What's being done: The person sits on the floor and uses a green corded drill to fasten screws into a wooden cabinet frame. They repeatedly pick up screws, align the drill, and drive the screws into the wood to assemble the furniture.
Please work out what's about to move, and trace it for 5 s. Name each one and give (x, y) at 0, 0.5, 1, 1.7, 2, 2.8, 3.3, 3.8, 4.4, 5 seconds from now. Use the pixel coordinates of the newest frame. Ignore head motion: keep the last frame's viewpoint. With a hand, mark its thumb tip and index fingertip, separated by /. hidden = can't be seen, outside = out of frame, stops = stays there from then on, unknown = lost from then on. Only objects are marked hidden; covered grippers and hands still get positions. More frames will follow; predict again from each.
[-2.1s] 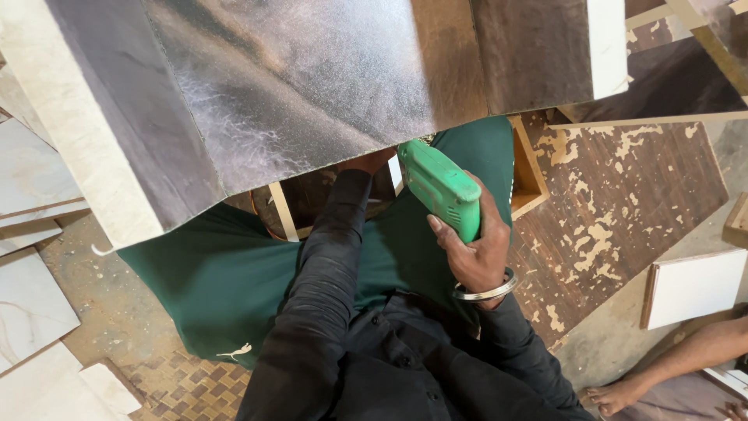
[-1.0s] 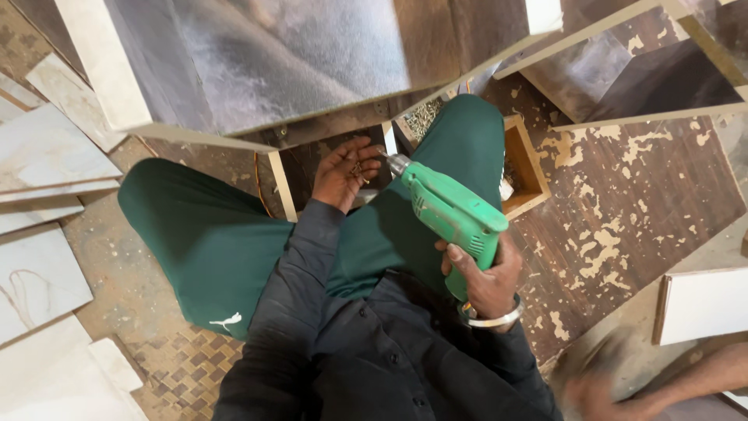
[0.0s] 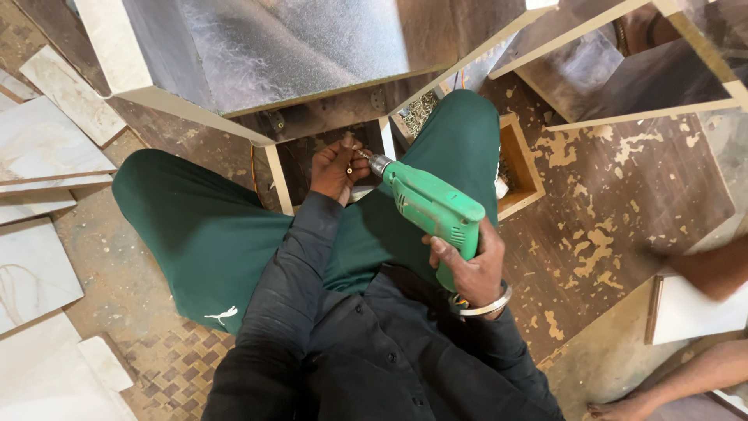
green corded drill: (432, 205) (439, 208) (456, 206) (496, 201) (482, 190) (433, 164) (425, 158) (417, 150) (409, 152) (415, 166)
small metal screw: (359, 151) (360, 152) (370, 143) (418, 128) (405, 122) hidden hidden hidden hidden hidden
left hand: (350, 139)/(361, 147) (353, 138)/(363, 148) (362, 130)/(371, 144) (409, 110)/(374, 89) (401, 119)/(377, 93) (402, 126)/(384, 110) (402, 124)/(389, 121) (396, 128)/(384, 116) (390, 144)/(379, 132) (384, 153)/(372, 140)
right hand: (435, 237)/(445, 209) (439, 238)/(452, 206) (448, 238)/(470, 201) (487, 231)/(496, 208) (472, 219)/(485, 198) (425, 193)/(454, 161) (417, 186)/(446, 151) (406, 179)/(440, 134) (397, 165)/(429, 140) (407, 176)/(436, 180)

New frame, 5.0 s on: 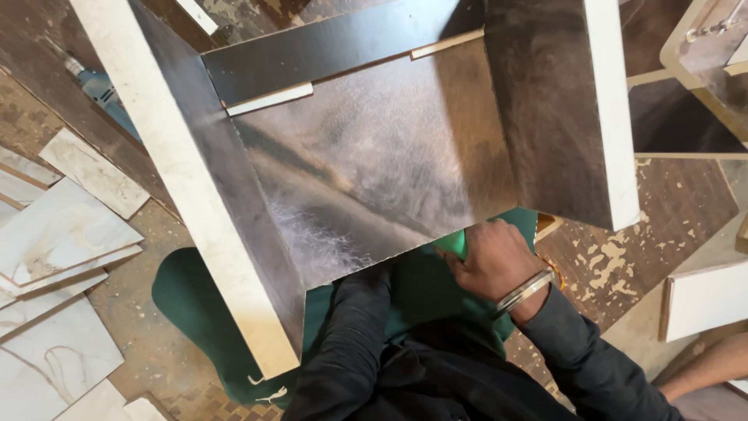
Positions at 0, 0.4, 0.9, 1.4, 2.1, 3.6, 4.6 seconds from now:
green corded drill: (451, 243) (448, 235) (486, 278) (466, 274) (466, 279) (462, 256) (432, 213)
small metal screw: hidden hidden hidden (385, 200) (381, 207) (390, 167) hidden
left hand: (404, 200)/(391, 187) (407, 188)/(394, 175) (402, 212)/(400, 197) (373, 200)/(379, 193) (373, 202)/(384, 199) (392, 160)/(397, 163) (400, 176)/(414, 141)
right hand: (444, 255)/(473, 257) (448, 255)/(472, 214) (487, 309)/(491, 287) (471, 305)/(479, 273) (468, 310)/(478, 280) (459, 286)/(486, 241) (440, 234)/(468, 187)

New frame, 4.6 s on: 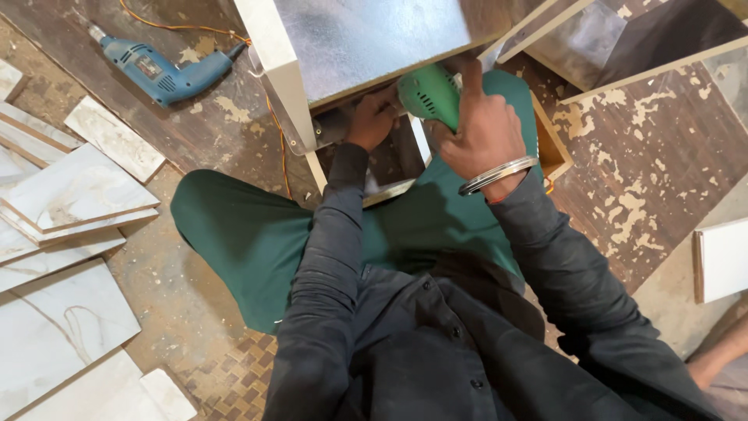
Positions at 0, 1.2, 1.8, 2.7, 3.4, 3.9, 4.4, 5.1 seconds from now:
green corded drill: (429, 95) hidden hidden (453, 119) (450, 122) (456, 121) (457, 131) (471, 169)
left hand: (399, 103)/(410, 67) (396, 119)/(391, 110) (390, 132)/(384, 125) (389, 123)/(389, 108) (395, 127)/(386, 109) (399, 121)/(385, 90) (398, 128)/(386, 101) (394, 131)/(385, 110)
right hand: (439, 119)/(461, 57) (426, 119)/(446, 110) (440, 152)/(451, 140) (452, 145)/(478, 92) (451, 147)/(475, 92) (457, 147)/(478, 92) (461, 158)/(471, 94) (479, 173)/(497, 168)

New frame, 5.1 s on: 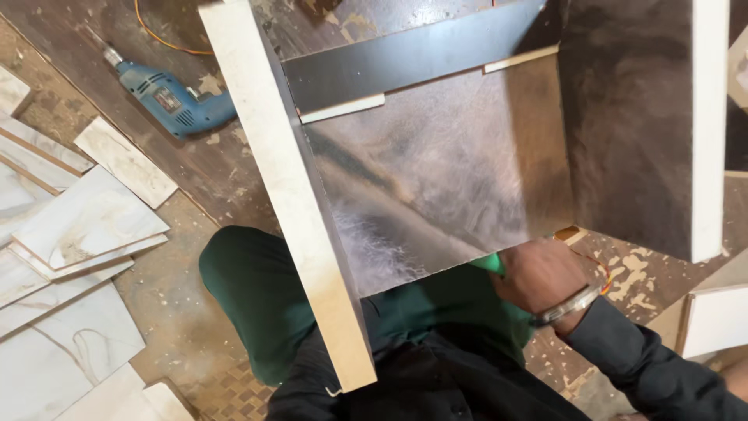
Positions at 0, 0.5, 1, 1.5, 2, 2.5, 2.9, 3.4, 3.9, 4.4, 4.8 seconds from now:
green corded drill: (487, 263) (472, 234) (477, 270) (474, 272) (473, 270) (478, 275) (474, 271) (456, 210) (431, 178) stops
left hand: (412, 187)/(406, 165) (411, 181)/(406, 162) (382, 194)/(391, 183) (370, 188)/(378, 182) (374, 193)/(383, 184) (372, 192)/(385, 190) (371, 184)/(381, 187) (315, 215)/(323, 218) (299, 128)/(305, 118) (309, 140)/(313, 140) (304, 135)/(307, 124)
right hand: (495, 270)/(513, 267) (495, 266)/(485, 211) (486, 302)/(499, 249) (483, 303)/(495, 248) (480, 303)/(494, 249) (483, 307)/(498, 253) (480, 300)/(498, 249) (443, 219)/(456, 193) (406, 136)/(400, 113) (395, 133)/(393, 103) (396, 135)/(394, 102)

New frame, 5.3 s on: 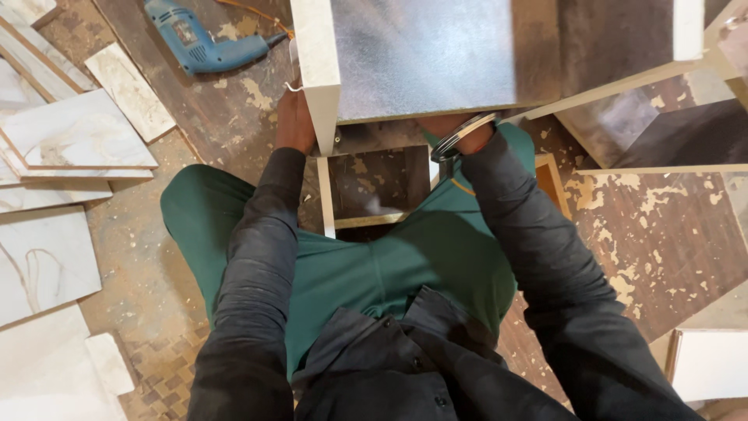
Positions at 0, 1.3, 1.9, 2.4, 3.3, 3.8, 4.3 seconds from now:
left hand: (308, 84)/(323, 87) (304, 72)/(313, 74) (315, 92)/(315, 84) (319, 96)/(318, 98) (315, 93)/(317, 89) (318, 97)/(314, 88) (324, 99)/(315, 87)
right hand: (399, 77)/(402, 39) (404, 71)/(403, 42) (405, 75)/(402, 51) (400, 100)/(394, 82) (395, 92)/(390, 71) (406, 79)/(403, 56) (423, 71)/(423, 47)

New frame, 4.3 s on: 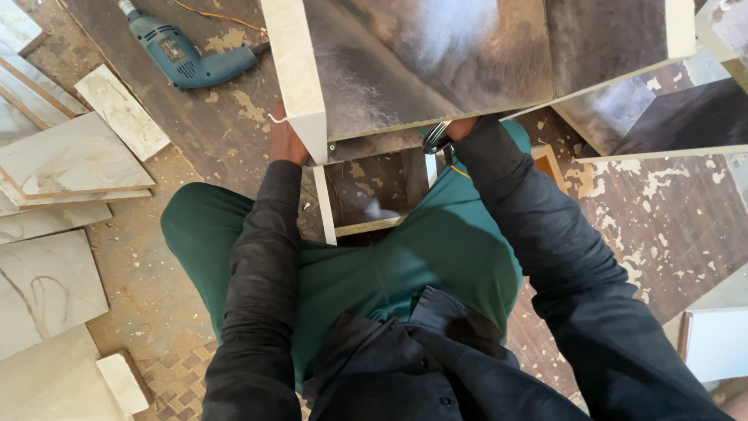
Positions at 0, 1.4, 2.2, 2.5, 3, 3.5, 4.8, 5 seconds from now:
green corded drill: hidden hidden hidden (433, 133) (469, 203) (457, 205) (459, 186) (454, 152)
small metal screw: hidden hidden hidden hidden hidden (372, 149) (381, 132) hidden
left hand: (314, 106)/(305, 94) (296, 97)/(318, 101) (314, 92)/(304, 63) (296, 178)/(307, 174) (353, 152)/(364, 143) (360, 142)/(367, 136) (376, 123)/(382, 126) (388, 100)/(384, 94)
right hand: (412, 71)/(411, 47) (419, 89)/(416, 64) (404, 86)/(402, 57) (420, 146)/(427, 119) (470, 233)/(479, 199) (454, 233)/(472, 186) (455, 214)/(485, 161) (446, 174)/(484, 123)

